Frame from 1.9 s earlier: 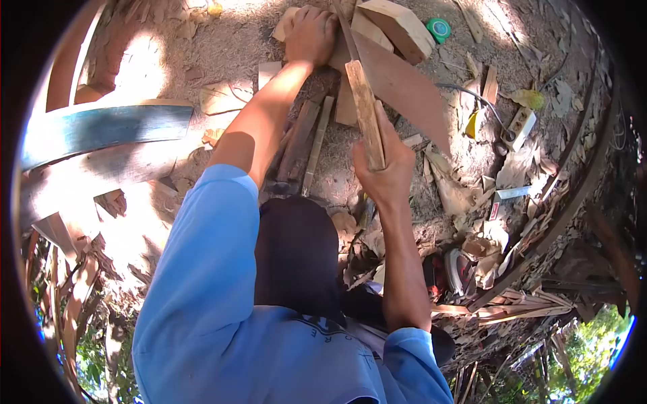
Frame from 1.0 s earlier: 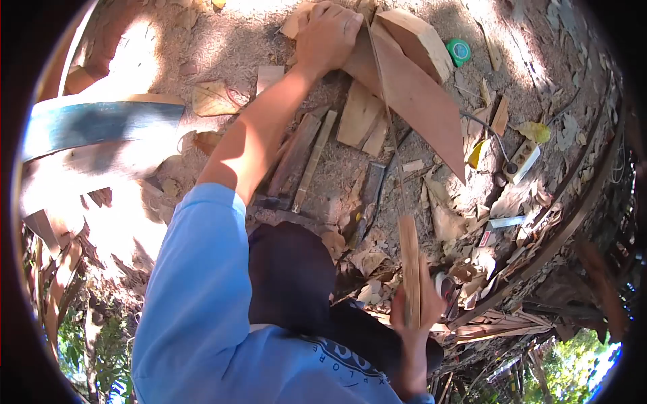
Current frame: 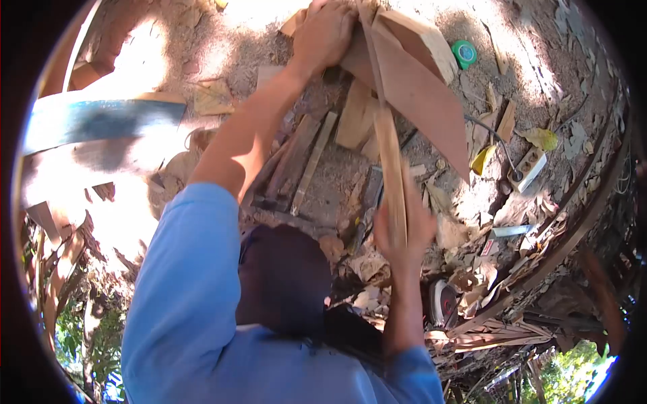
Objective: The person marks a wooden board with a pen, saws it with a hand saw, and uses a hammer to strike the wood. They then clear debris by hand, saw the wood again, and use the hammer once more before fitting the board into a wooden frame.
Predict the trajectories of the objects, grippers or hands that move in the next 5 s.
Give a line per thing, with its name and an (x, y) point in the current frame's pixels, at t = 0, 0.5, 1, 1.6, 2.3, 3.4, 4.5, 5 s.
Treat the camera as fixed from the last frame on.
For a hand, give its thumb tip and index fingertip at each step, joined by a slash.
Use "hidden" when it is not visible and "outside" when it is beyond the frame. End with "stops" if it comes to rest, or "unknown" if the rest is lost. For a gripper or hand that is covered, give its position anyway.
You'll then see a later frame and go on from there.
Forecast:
hand saw with wooden handle: (383, 109) (380, 74) (373, 79) (380, 101) (533, 177) (489, 173) stops
reddish board with pointed end: (406, 83) (410, 85) (413, 84) (412, 85) (397, 68) (178, 302) (207, 254) (220, 243)
wooden-handled adze (hammer-like tool): (292, 160) (292, 160) (292, 160) (292, 160) (292, 160) (292, 160) (292, 160) (252, 201)
left hand: (352, 14)/(353, 11) (349, 23)/(347, 19) (348, 13)/(344, 11) (349, 20)/(347, 19) (364, 6)/(357, 2) (185, 279)/(157, 261) (183, 256)/(179, 245) (190, 217)/(190, 209)
right hand: (385, 207)/(405, 172) (377, 185)/(405, 136) (377, 173)/(401, 132) (380, 212)/(405, 170) (481, 273)/(516, 257) (323, 194)/(322, 185) (269, 197)/(261, 181) (229, 247)/(232, 234)

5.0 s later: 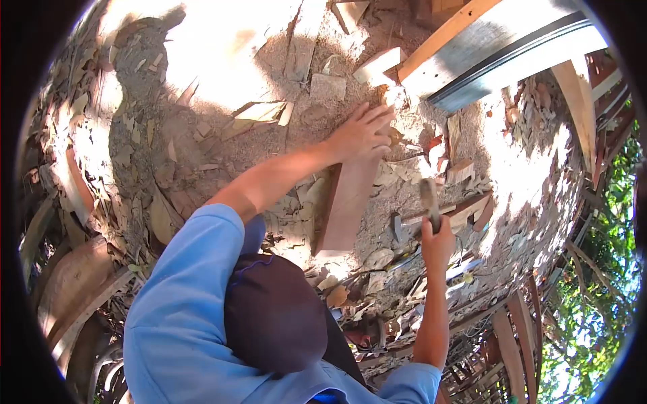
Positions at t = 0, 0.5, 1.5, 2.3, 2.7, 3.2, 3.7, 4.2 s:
wooden-handled adze (hammer-like tool): (432, 207) (395, 222) (420, 199) (424, 190) (451, 178) (579, 189) (425, 189) (416, 197)
left hand: (385, 151)/(385, 142) (397, 141)/(397, 112) (406, 124)/(403, 114) (399, 124)/(399, 121) (399, 121)/(399, 118) (288, 86)/(289, 60) stops
right hand: (424, 221)/(435, 218) (374, 246)/(385, 238) (417, 204)/(424, 207) (423, 200)/(421, 206) (474, 188)/(473, 196) (565, 185)/(552, 185) (412, 192)/(415, 199) (400, 195)/(413, 192)

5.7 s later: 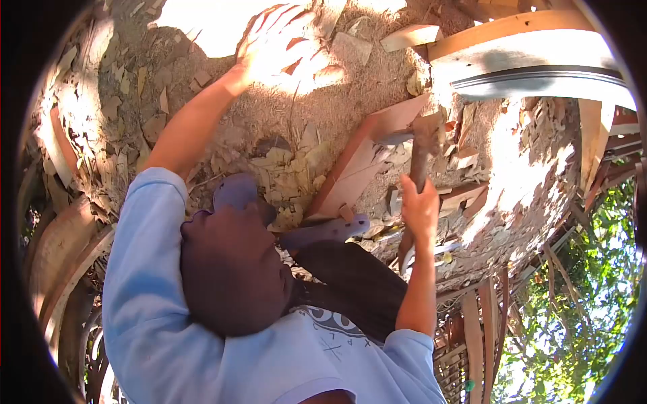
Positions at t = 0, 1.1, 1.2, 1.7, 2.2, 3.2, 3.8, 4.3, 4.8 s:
wooden-handled adze (hammer-like tool): (419, 167) (547, 179) (399, 170) (611, 250) (570, 177) (413, 168) (393, 172) (508, 157) (393, 175)
left hand: (308, 47)/(311, 17) (299, 40)/(311, 10) (309, 45)/(313, 20) (296, 42)/(303, 13) (303, 40)/(306, 7) (301, 39)/(301, 11) (298, 34)/(295, 13) (303, 40)/(306, 14) (308, 40)/(300, 23)
right hand: (411, 189)/(418, 193) (502, 177)/(504, 176) (391, 181)/(403, 182) (621, 214)/(598, 202) (546, 178)/(524, 181) (402, 170)/(399, 180) (390, 180)/(398, 186) (496, 176)/(486, 190) (380, 195)/(395, 190)

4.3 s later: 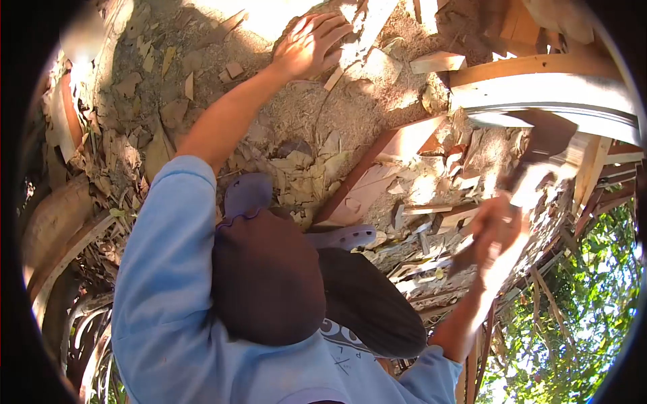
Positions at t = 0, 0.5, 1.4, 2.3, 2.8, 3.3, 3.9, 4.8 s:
wooden-handled adze (hammer-like tool): (521, 182) (409, 190) (406, 197) (406, 187) (607, 292) (399, 211) (597, 258) (411, 180)
right hand: (510, 197)/(499, 209) (395, 207)/(408, 204) (390, 207)/(402, 205) (388, 209)/(399, 208) unknown

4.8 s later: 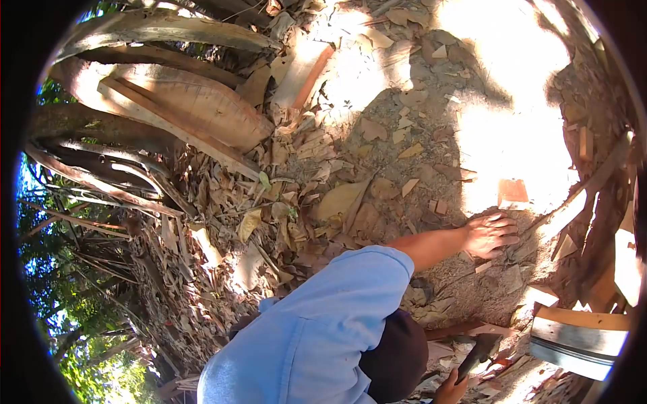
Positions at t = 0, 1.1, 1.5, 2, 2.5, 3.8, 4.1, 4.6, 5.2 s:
wooden-handled adze (hammer-like tool): (470, 362) (466, 392) (474, 384) (498, 376) (469, 370) (466, 367) (472, 367) hidden hidden
left hand: (496, 255)/(516, 238) (496, 254)/(517, 239) (498, 249)/(519, 239) (500, 248)/(520, 239) (502, 250)/(519, 240) (513, 321)/(517, 317) (508, 335)/(515, 333) (511, 333)/(516, 333) (512, 331)/(515, 329)
right hand: (453, 369)/(455, 376) outside (462, 387)/(461, 391) (493, 380)/(489, 385) (459, 370)/(463, 375) (458, 369)/(459, 373) (463, 369)/(459, 375) outside outside

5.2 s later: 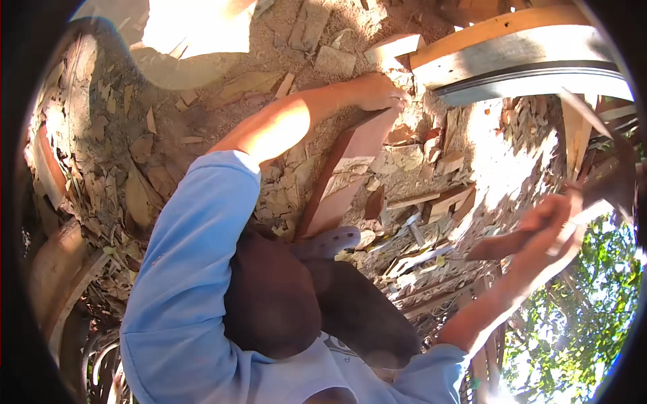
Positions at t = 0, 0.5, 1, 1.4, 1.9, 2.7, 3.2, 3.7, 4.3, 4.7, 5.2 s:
reddish board with pointed end: (344, 174) (344, 171) (344, 174) (343, 173) (343, 174) (343, 175) (339, 178) (335, 185) stops
wooden-handled adze (hammer-like tool): (581, 207) (394, 197) (442, 170) (424, 182) (381, 193) (388, 186) (394, 199) (593, 301) (383, 186) (578, 239) (382, 186)
left hand: (401, 105)/(404, 100) (402, 101)/(405, 99) (399, 102)/(410, 105) (397, 99)/(408, 102) (397, 97)/(406, 100) (395, 95)/(408, 98) (397, 105)/(406, 98) (332, 75)/(341, 75) (162, 146)/(152, 128) (163, 169)/(149, 150) (164, 168)/(149, 149)
right hand: (562, 198)/(547, 200) (381, 202)/(395, 198) (451, 191)/(452, 191) (418, 193)/(417, 202) (376, 205)/(391, 204) (389, 193)/(401, 194) (378, 204)/(383, 207) unknown

